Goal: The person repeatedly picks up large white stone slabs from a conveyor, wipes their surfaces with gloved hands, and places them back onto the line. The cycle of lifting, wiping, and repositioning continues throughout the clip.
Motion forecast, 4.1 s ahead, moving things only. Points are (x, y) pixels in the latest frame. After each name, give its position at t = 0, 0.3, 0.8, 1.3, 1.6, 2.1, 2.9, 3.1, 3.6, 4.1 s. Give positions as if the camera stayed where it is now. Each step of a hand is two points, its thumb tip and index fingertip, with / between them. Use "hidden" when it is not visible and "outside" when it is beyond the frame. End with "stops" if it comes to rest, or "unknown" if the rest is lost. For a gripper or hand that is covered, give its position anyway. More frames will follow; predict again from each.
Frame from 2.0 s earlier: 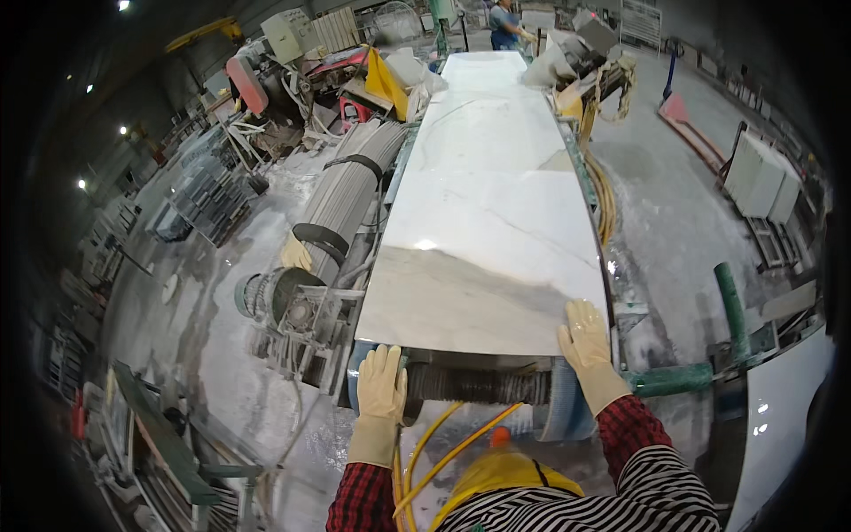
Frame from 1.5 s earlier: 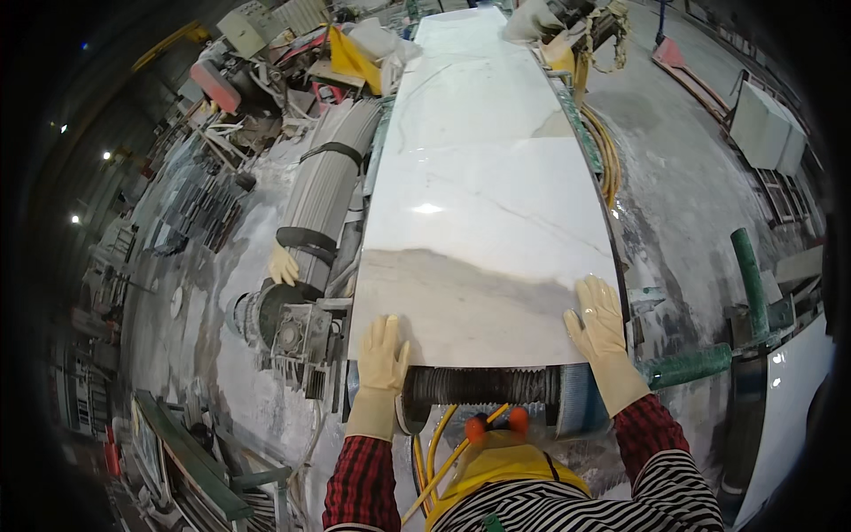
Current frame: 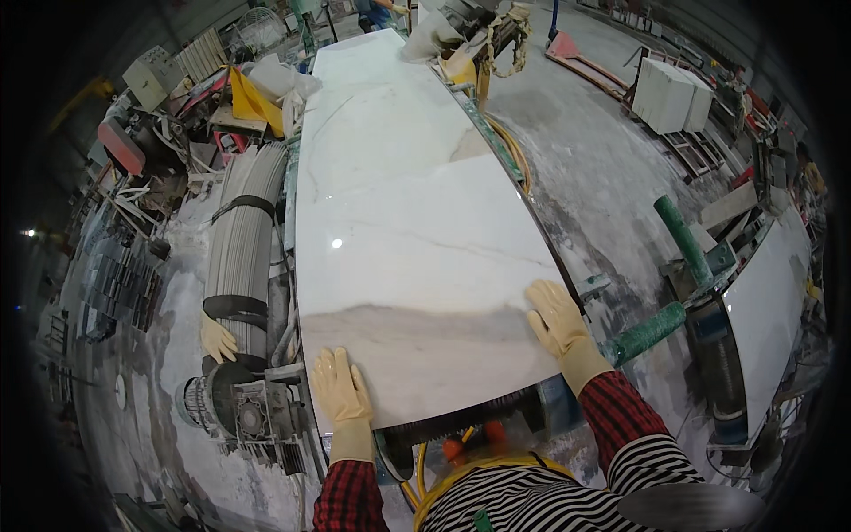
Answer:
white marble slab with a grey-brown band: (423, 283) (419, 284) (426, 288) (427, 288) (425, 294) (436, 294) (438, 297) stops
left hand: (354, 369)/(339, 350) (357, 370)/(340, 352) (360, 371)/(342, 353) (361, 374)/(344, 357) (359, 380)/(341, 362) (356, 381)/(340, 363) (353, 386)/(338, 368) stops
right hand: (533, 315)/(531, 292) (526, 317)/(530, 292) (490, 346)/(493, 314) (536, 314)/(543, 285) (532, 316)/(538, 286) (534, 316)/(541, 286) (531, 320)/(539, 289) stops

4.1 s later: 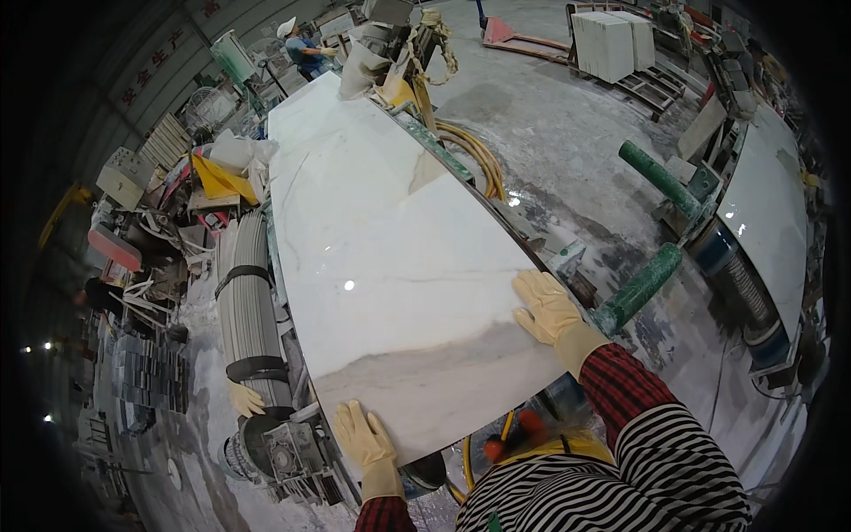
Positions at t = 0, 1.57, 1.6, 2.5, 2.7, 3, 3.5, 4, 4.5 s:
white marble slab with a grey-brown band: (423, 317) (421, 323) (421, 323) (423, 329) (425, 330) (425, 329) (421, 334) (415, 339) (416, 339)
left hand: (371, 417)/(353, 404) (376, 424)/(358, 410) (376, 424)/(358, 410) (379, 427)/(359, 413) (379, 428)/(360, 414) (381, 430)/(362, 416) (383, 433)/(363, 418) stops

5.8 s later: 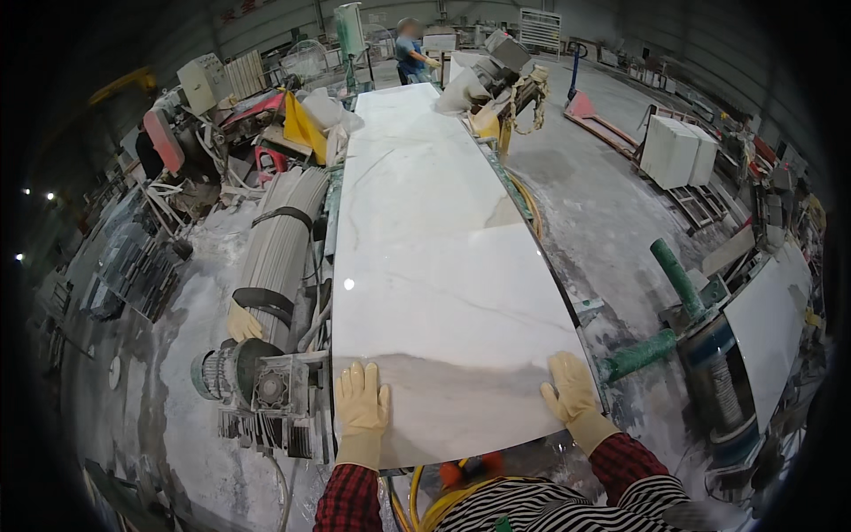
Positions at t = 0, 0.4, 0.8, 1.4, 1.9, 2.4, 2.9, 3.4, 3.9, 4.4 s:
white marble slab with a grey-brown band: (447, 332) (444, 335) (449, 338) (467, 346) (472, 351) (469, 352) (459, 349) (454, 350) stops
left hand: (386, 389)/(371, 366) (385, 393)/(371, 370) (392, 395)/(376, 373) (427, 438)/(414, 416) (439, 459)/(430, 438) (441, 467)/(442, 440) (423, 413)/(412, 388) (415, 401)/(408, 383) stops
right hand: (545, 388)/(554, 360) (547, 391)/(556, 364) (546, 389)/(555, 363) (547, 430)/(553, 406) (552, 445)/(557, 419) (559, 450)/(563, 421) (546, 455)/(559, 418) (543, 439)/(541, 412) (543, 445)/(542, 417) (542, 449)/(541, 420)

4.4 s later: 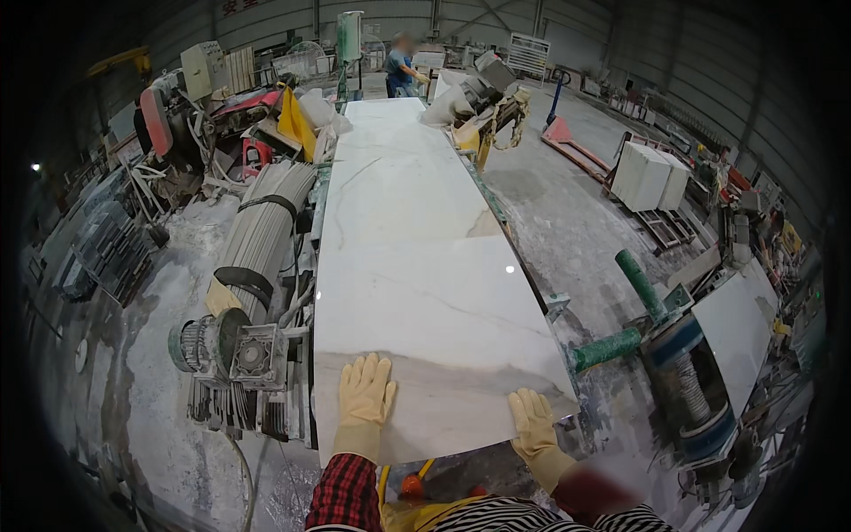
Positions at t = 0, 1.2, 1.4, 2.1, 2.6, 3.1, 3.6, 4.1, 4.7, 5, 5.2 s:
white marble slab with a grey-brown band: (432, 334) (435, 339) (435, 341) (436, 344) (436, 346) (437, 348) (439, 349) stops
right hand: (515, 429)/(514, 398) (516, 439)/(515, 403) (515, 440)/(516, 404) (517, 443)/(517, 408) (517, 446)/(517, 410) (516, 449)/(517, 413) (515, 453)/(518, 416) (515, 456)/(518, 418) (515, 459)/(519, 423) stops

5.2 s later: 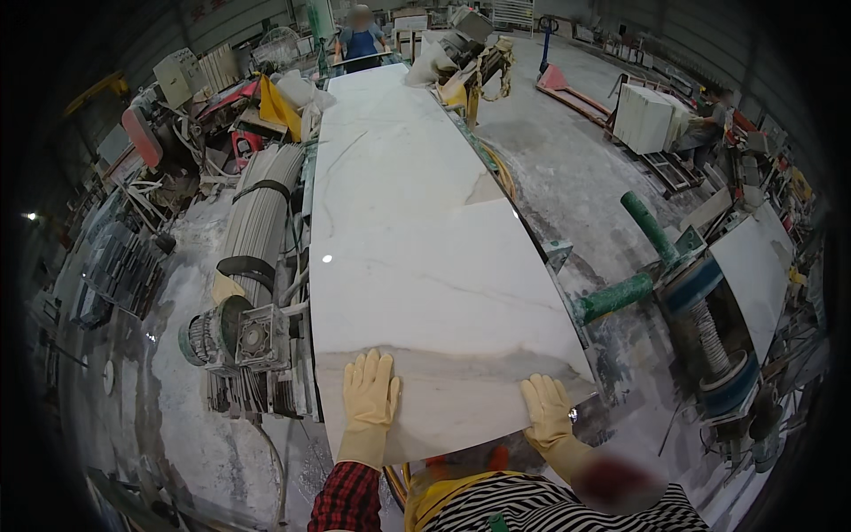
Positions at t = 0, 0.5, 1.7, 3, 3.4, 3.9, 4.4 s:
white marble slab with a grey-brown band: (437, 315) (441, 323) (439, 319) (444, 329) (476, 326) (493, 303) (662, 263)
left hand: (396, 381)/(387, 357) (395, 387)/(387, 362) (391, 397)/(384, 373) (382, 260)/(378, 238) (387, 232)/(373, 245) (392, 189)/(363, 190) (580, 139)/(539, 144)
right hand: (527, 421)/(527, 385) (527, 418)/(527, 390) (555, 441)/(561, 421) (514, 471)/(514, 472) (510, 454)/(499, 458) (498, 440)/(500, 433) (675, 377)/(662, 382)

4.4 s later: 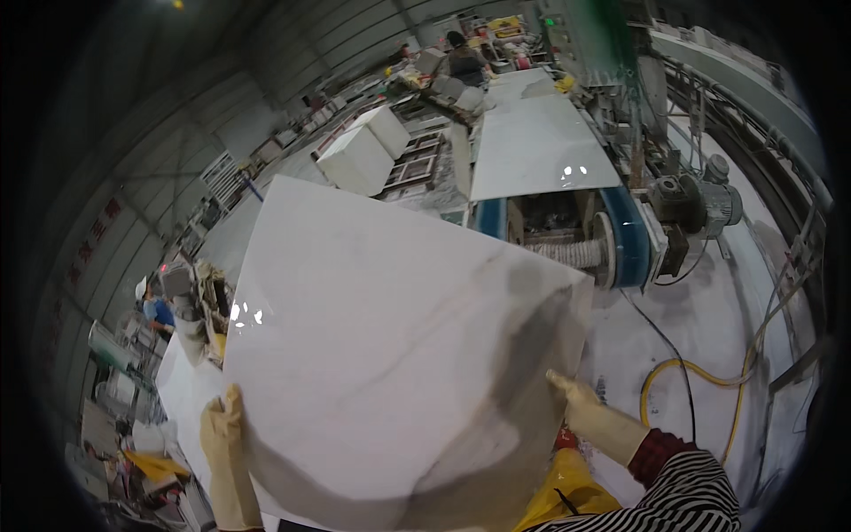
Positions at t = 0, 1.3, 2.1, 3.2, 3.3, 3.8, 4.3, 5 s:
white marble slab with a grey-brown band: (399, 359) (560, 298) (550, 276) (553, 273) stops
left hand: (233, 390)/(232, 416) (456, 306)/(451, 330) (459, 282)/(457, 303) stops
right hand: (548, 374)/(551, 375) (655, 278)/(658, 286) (655, 321)/(659, 331) (654, 308)/(666, 319) (654, 307)/(666, 318) (652, 299)/(662, 314) stops

